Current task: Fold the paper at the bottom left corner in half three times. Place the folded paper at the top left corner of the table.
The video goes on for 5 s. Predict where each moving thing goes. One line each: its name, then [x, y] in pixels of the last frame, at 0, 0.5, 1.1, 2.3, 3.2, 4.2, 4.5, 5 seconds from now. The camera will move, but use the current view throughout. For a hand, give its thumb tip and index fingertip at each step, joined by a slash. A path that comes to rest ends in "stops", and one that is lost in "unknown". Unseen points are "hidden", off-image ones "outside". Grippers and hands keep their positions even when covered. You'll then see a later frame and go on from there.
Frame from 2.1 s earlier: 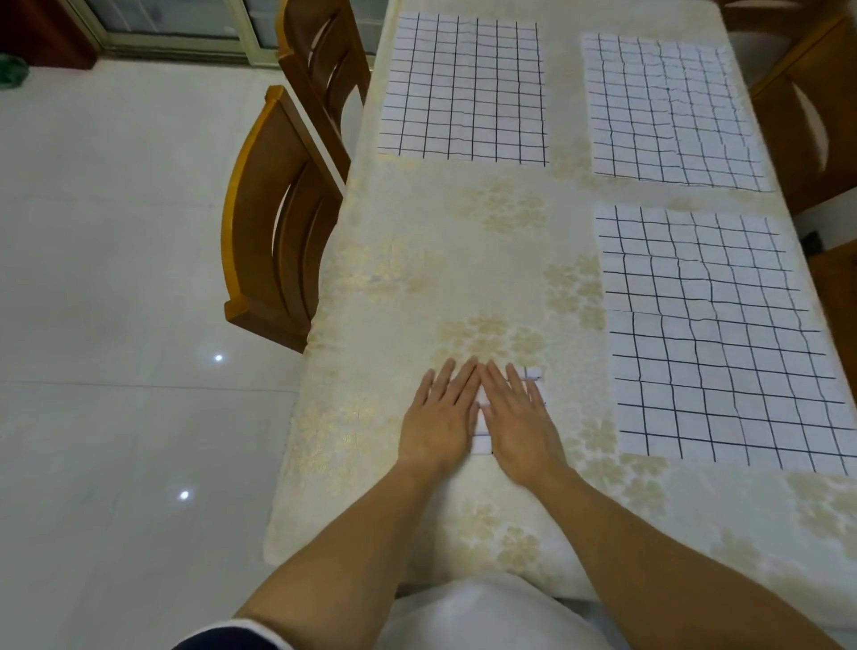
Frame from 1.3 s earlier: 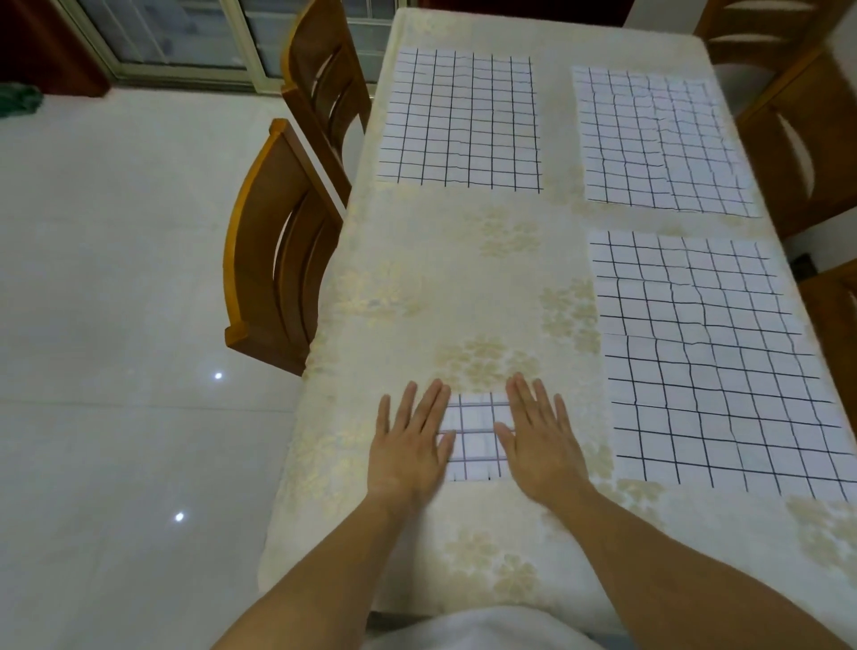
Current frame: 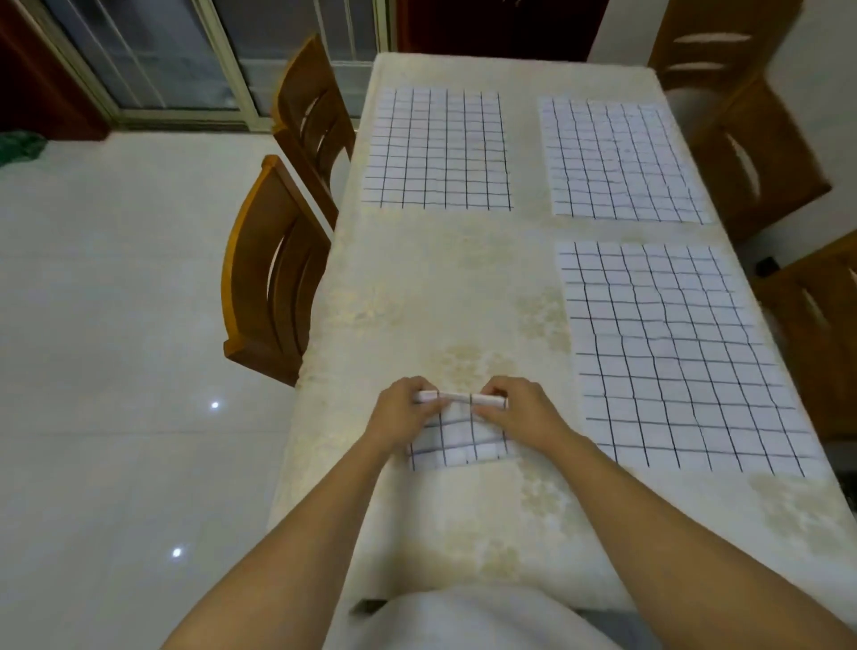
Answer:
white grid-patterned paper: [459, 429] [511, 428] [505, 473] outside outside [115, 74] [143, 1] outside
left hand: [445, 405]/[434, 410] [477, 416]/[480, 414] [451, 476]/[461, 489] outside outside [61, 52]/[78, 75] outside outside
right hand: [475, 413]/[484, 412] [566, 401]/[565, 401] [565, 448]/[558, 480] outside [39, 270]/[63, 318] [119, 56]/[126, 68] outside outside

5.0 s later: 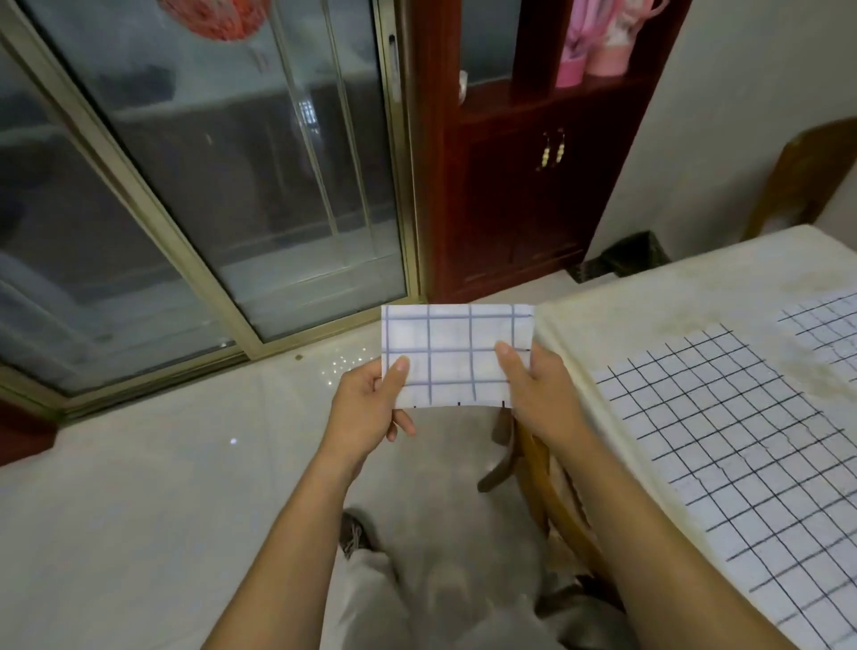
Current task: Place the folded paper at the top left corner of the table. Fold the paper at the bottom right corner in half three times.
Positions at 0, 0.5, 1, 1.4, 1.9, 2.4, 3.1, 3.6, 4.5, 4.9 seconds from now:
white grid-patterned paper: [457, 355] [443, 216] [455, 172] [549, 158] [623, 285] [617, 305] stops
left hand: [405, 359]/[419, 374] [394, 207]/[408, 220] [420, 160]/[426, 171] [521, 150]/[529, 152] [607, 267]/[609, 271] [613, 285]/[615, 280] [598, 295]/[645, 308] [668, 280]/[677, 290] [536, 464]/[544, 482] outside
right hand: [502, 344]/[491, 337] [473, 209]/[466, 222] [486, 168]/[477, 185] [578, 152]/[571, 163] [631, 307]/[629, 303] [608, 322]/[608, 327] [605, 306]/[640, 327] [670, 281]/[668, 298] [493, 498]/[503, 521] outside

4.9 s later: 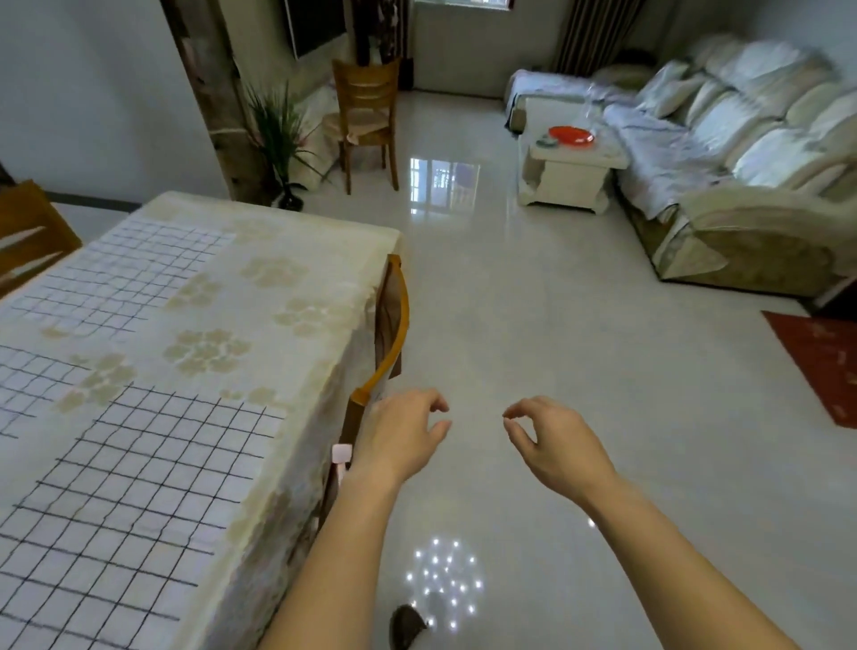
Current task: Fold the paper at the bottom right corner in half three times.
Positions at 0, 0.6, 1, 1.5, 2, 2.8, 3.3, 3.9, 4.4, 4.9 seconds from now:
white grid-patterned paper: [118, 273] [118, 273] [118, 273] [118, 273] [118, 273] [118, 273] [118, 273] [118, 273] [118, 273] [140, 276]
left hand: [452, 415]/[449, 401] [417, 283]/[414, 286] [451, 195]/[447, 198] [447, 153]/[445, 158] [387, 137]/[384, 141] [298, 147]/[295, 155] [228, 170]/[223, 180] [219, 214]/[207, 228] [195, 234]/[185, 247] [198, 229]/[194, 245]
right hand: [509, 419]/[506, 415] [463, 275]/[462, 277] [482, 183]/[479, 189] [468, 143]/[466, 149] [406, 124]/[405, 130] [298, 121]/[298, 127] [221, 143]/[223, 148] [174, 202]/[153, 212] [187, 233]/[156, 240] [186, 239]/[146, 245]

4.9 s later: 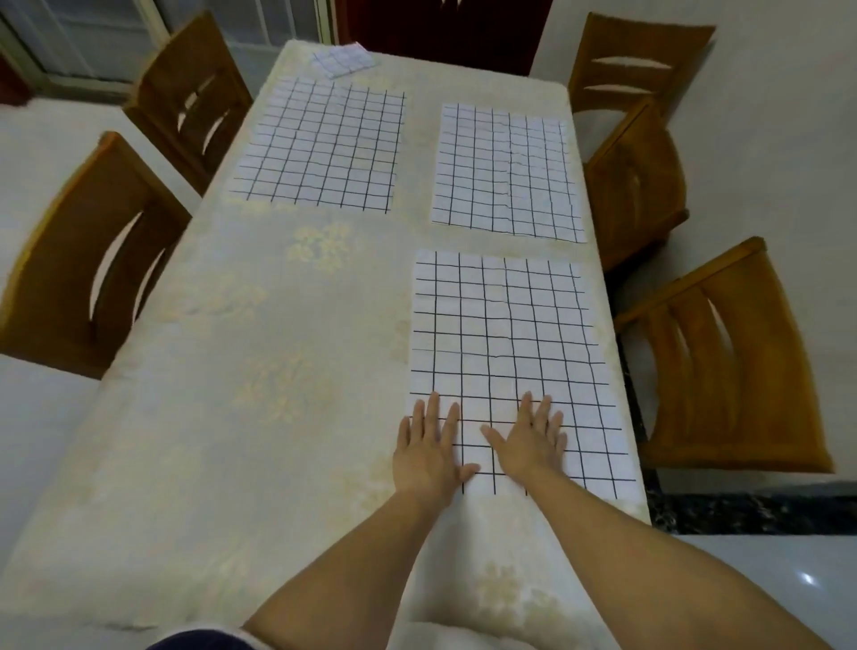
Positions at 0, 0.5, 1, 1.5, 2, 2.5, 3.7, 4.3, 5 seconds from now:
white grid-patterned paper: [509, 359] [463, 388] [459, 395] [417, 407] [438, 413] [412, 431] [412, 415] stops
left hand: [479, 456]/[450, 398] [440, 409]/[412, 358] [428, 449]/[400, 389] [375, 421]/[356, 388] [417, 429]/[382, 393] [387, 450]/[360, 447] [390, 353]/[384, 322] [396, 351]/[383, 314] [372, 433]/[354, 391]
right hand: [482, 424]/[531, 393] [454, 492]/[483, 414] [448, 432]/[502, 386] [407, 472]/[426, 384] [439, 439]/[481, 380] [408, 457]/[428, 383] [411, 362]/[420, 327] [396, 364]/[415, 320] [443, 447]/[459, 401]

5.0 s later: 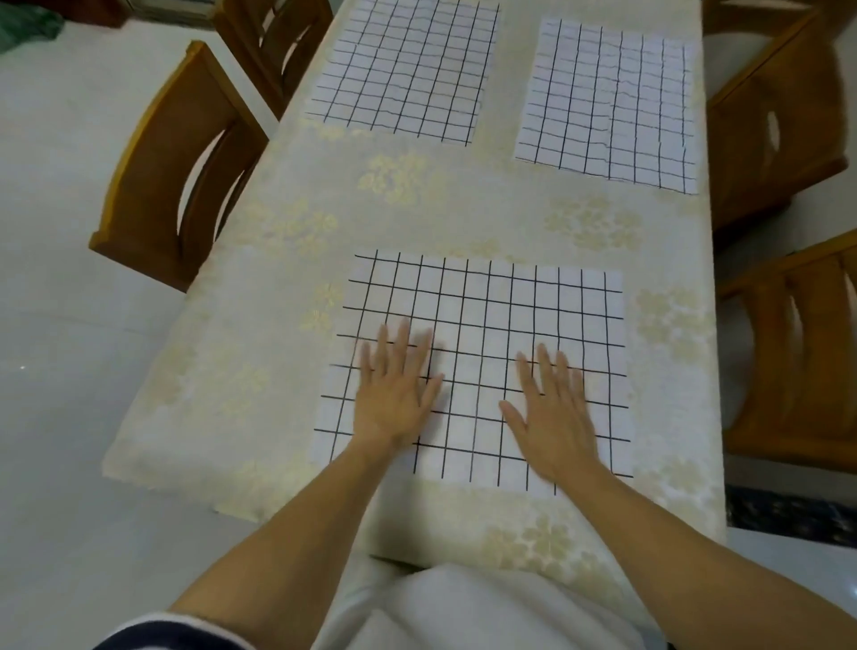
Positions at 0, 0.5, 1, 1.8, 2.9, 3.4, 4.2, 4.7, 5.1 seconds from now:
white grid-patterned paper: [478, 362] [478, 362] [478, 362] [478, 362] [466, 366] [420, 370] [409, 360] stops
left hand: [435, 375]/[421, 331] [420, 356]/[408, 318] [450, 299]/[441, 262] [497, 373]/[482, 317] [487, 411]/[471, 315] [341, 339]/[340, 295] [332, 331]/[338, 292] [327, 325]/[335, 293] [332, 330]/[341, 295]
right hand: [507, 399]/[530, 355] [527, 383]/[540, 347] [487, 311]/[504, 276] [583, 380]/[631, 375] [556, 341]/[564, 350] [355, 325]/[381, 293] [335, 360]/[370, 306] [328, 361]/[364, 306] [365, 321]/[398, 287]

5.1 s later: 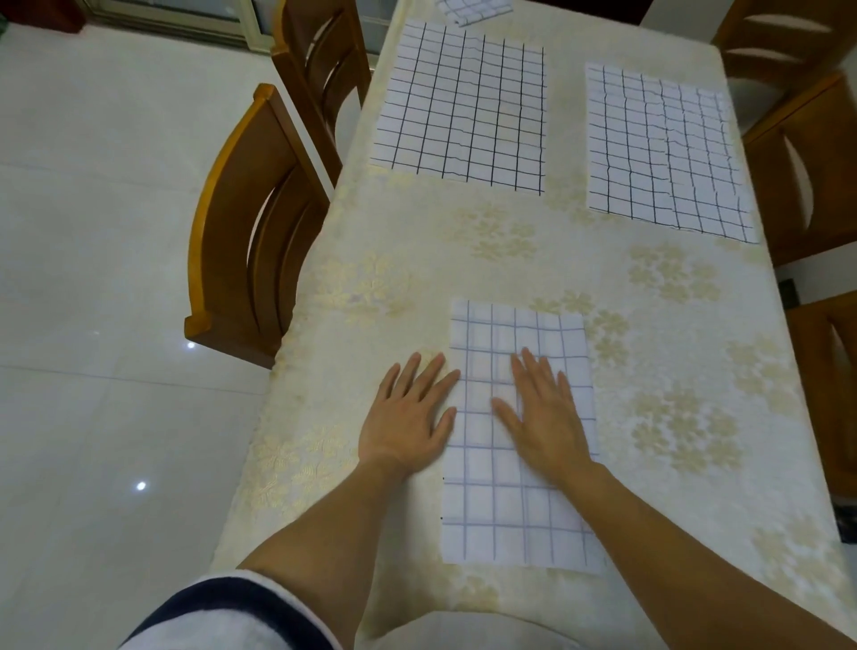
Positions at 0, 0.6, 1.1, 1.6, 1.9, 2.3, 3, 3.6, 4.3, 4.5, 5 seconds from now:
white grid-patterned paper: [518, 429] [518, 429] [518, 429] [518, 429] [518, 429] [518, 429] [518, 429] [518, 429] [529, 457] [549, 488] [554, 450]
left hand: [451, 406]/[452, 365] [450, 404]/[453, 364] [446, 405]/[452, 366] [451, 408]/[457, 369] [452, 408]/[459, 369] [466, 421]/[462, 372] [467, 420]/[461, 369] [484, 406]/[475, 356] [587, 420]/[591, 411] [581, 386]/[564, 377] [488, 348]/[481, 320]
right hand: [495, 398]/[515, 355] [574, 362]/[580, 331] [582, 439]/[580, 398] [597, 566]/[599, 489] [587, 510]/[589, 444] [572, 481]/[573, 401] [579, 432]/[574, 346] [597, 515]/[627, 459] [611, 509]/[646, 526] [649, 496]/[677, 515] [651, 397]/[677, 366]

